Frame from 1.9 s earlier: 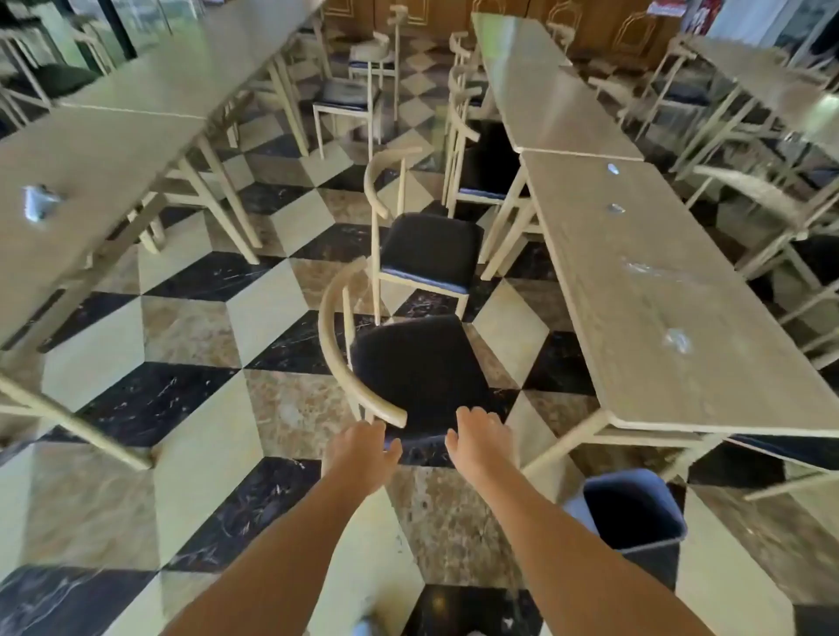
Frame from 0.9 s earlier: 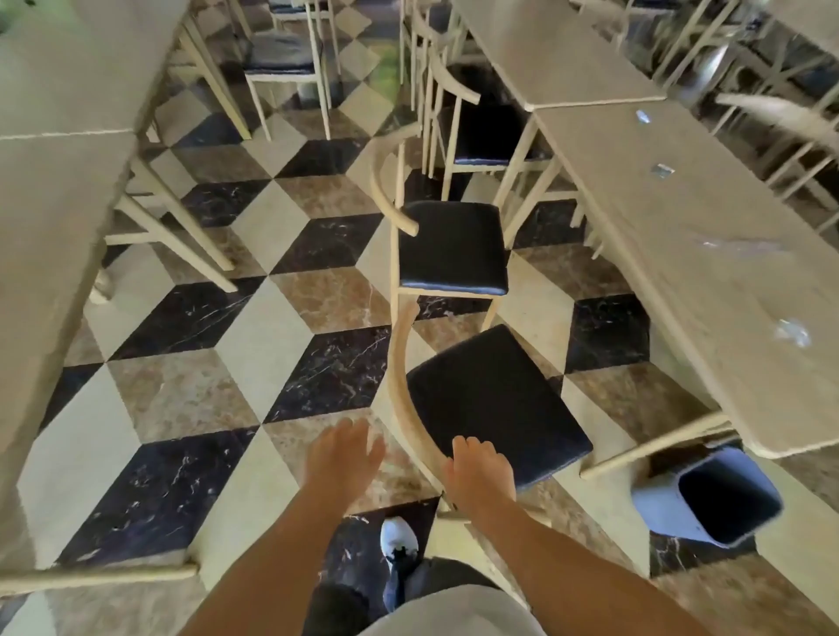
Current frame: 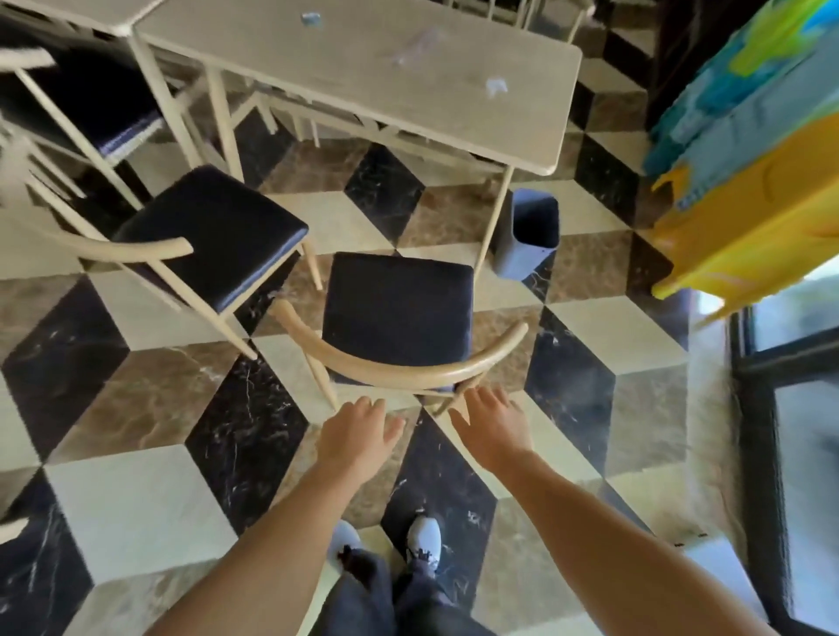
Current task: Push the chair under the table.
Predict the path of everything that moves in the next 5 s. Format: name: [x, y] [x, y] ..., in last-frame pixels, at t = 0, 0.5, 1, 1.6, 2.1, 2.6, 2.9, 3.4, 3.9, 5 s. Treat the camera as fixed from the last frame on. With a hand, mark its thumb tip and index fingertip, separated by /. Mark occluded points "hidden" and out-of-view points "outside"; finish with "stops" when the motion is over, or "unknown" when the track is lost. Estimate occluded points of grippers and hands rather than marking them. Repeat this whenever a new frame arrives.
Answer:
wooden chair with black seat: [397, 321] [398, 320] [397, 322] [394, 294] [394, 258] [404, 233] [411, 220] [422, 215] [425, 216] [428, 206]
left hand: [402, 412]/[381, 408] [402, 369]/[376, 366] [402, 372]/[370, 362] [384, 328]/[357, 314] [368, 265]/[348, 251] [386, 223]/[365, 211] [397, 201]/[375, 192] [422, 189]/[399, 183] [424, 189]/[401, 181] [415, 178]/[402, 166]
right hand: [454, 406]/[462, 391] [430, 378]/[445, 363] [428, 370]/[445, 363] [409, 326]/[427, 325] [392, 265]/[411, 271] [407, 225]/[424, 229] [417, 205]/[434, 208] [440, 192]/[457, 197] [443, 188]/[459, 197] [434, 183]/[447, 186]

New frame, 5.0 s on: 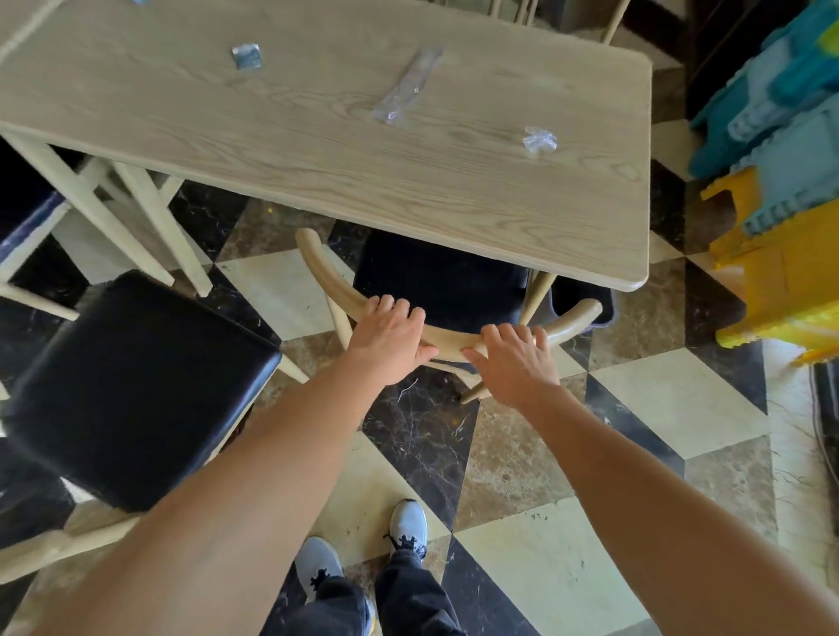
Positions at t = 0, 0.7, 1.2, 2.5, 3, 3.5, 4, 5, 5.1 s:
wooden chair with black seat: [134, 393] [134, 393] [134, 393] [134, 393] [120, 394] [111, 398] [133, 361] [123, 294] [119, 289]
left hand: [435, 343]/[411, 316] [146, 595]/[125, 578] outside outside outside outside outside outside outside
right hand: [467, 348]/[486, 337] [299, 532]/[313, 510] outside outside outside outside outside [22, 373]/[89, 372] [17, 373]/[81, 375]

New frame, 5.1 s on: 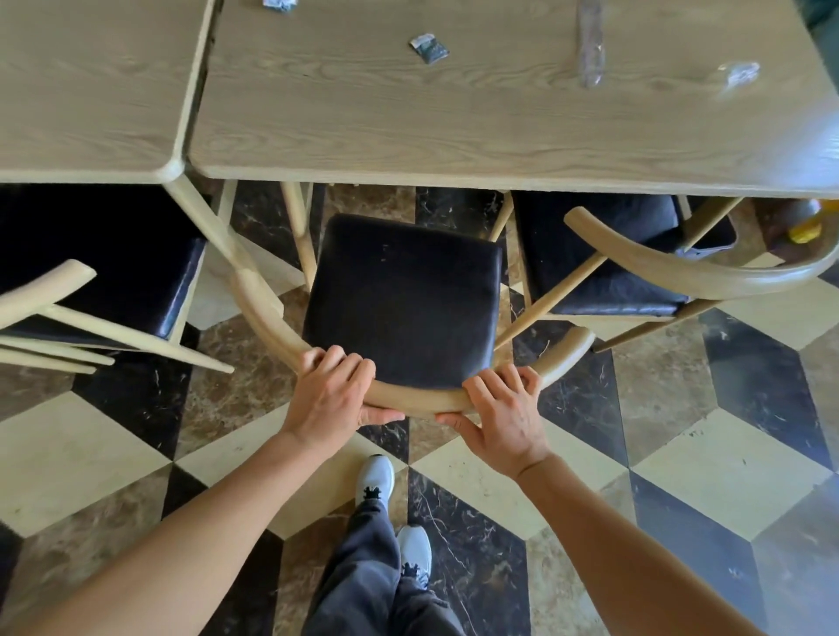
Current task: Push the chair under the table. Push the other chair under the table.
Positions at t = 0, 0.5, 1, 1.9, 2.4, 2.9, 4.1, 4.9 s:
wooden chair with black seat: [404, 312] [399, 279] [388, 250] [398, 237] [459, 218] stops
left hand: [407, 404]/[355, 381] [403, 351]/[354, 336] [389, 304]/[346, 292] [392, 296]/[378, 268] [714, 358]/[685, 358] outside outside outside
right hand: [442, 405]/[473, 393] [443, 347]/[467, 335] [421, 305]/[447, 291] [451, 294]/[459, 266] [838, 393]/[833, 398] outside outside outside

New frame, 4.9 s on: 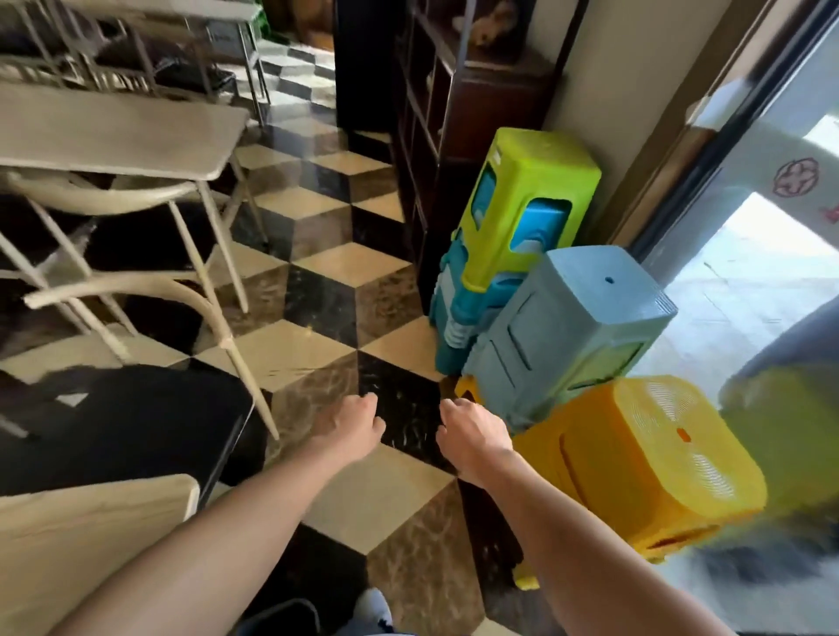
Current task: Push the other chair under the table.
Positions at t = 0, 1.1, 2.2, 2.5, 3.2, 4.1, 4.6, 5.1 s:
wooden chair with black seat: [131, 413] [131, 413] [131, 413] [131, 413] [150, 374] [129, 387] [93, 413] [53, 438]
left hand: [379, 416]/[370, 419] [209, 236]/[206, 244] [192, 223]/[195, 233] [177, 231]/[181, 240] [178, 290]/[194, 306] [161, 306]/[177, 321] [132, 326]/[150, 346] [87, 343]/[118, 367]
right hand: [444, 417]/[442, 411] [219, 214]/[215, 218] [153, 198]/[142, 207] [155, 217]/[145, 224] [161, 281]/[147, 289] [143, 297]/[120, 306] [112, 323]/[89, 333] [70, 347]/[46, 361]

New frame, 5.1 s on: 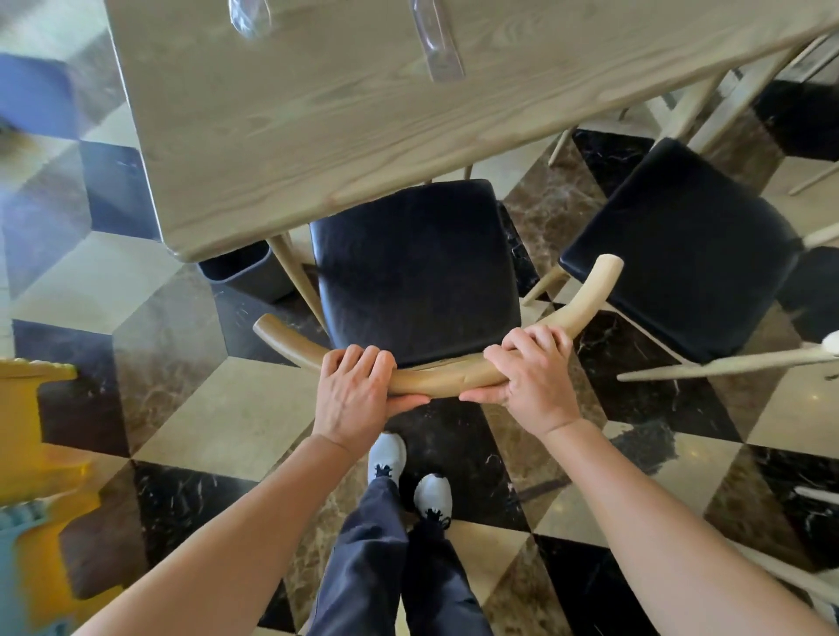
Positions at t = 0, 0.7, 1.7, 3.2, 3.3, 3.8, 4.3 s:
wooden chair with black seat: [417, 282] [408, 256] [423, 245] [625, 201] stops
left hand: [426, 385]/[380, 373] [435, 312]/[395, 316] [431, 321]/[394, 315] outside outside outside outside
right hand: [461, 378]/[496, 360] [469, 302]/[498, 282] [479, 304]/[498, 281] outside outside outside outside

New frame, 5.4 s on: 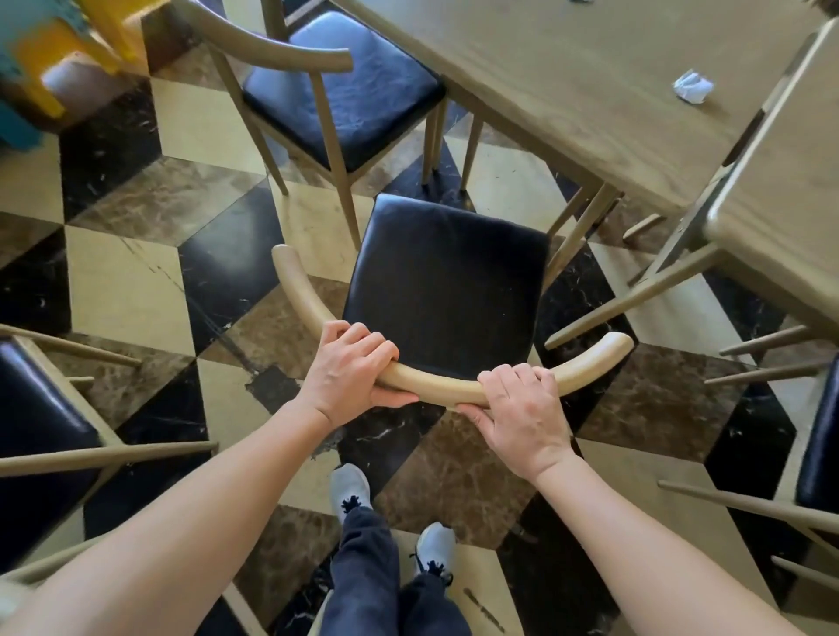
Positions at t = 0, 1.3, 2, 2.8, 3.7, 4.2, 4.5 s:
wooden chair with black seat: [446, 299] [461, 204] [459, 182] [452, 172] [443, 147] [402, 71] [402, 71]
left hand: [414, 382]/[386, 360] [386, 199]/[382, 195] [408, 181]/[392, 178] [402, 193]/[388, 175] [397, 193]/[397, 174] [290, 49]/[284, 47] outside
right hand: [467, 398]/[489, 382] [430, 236]/[456, 247] [442, 215]/[466, 228] [437, 230]/[463, 231] [429, 223]/[454, 223] [352, 113]/[357, 113] outside

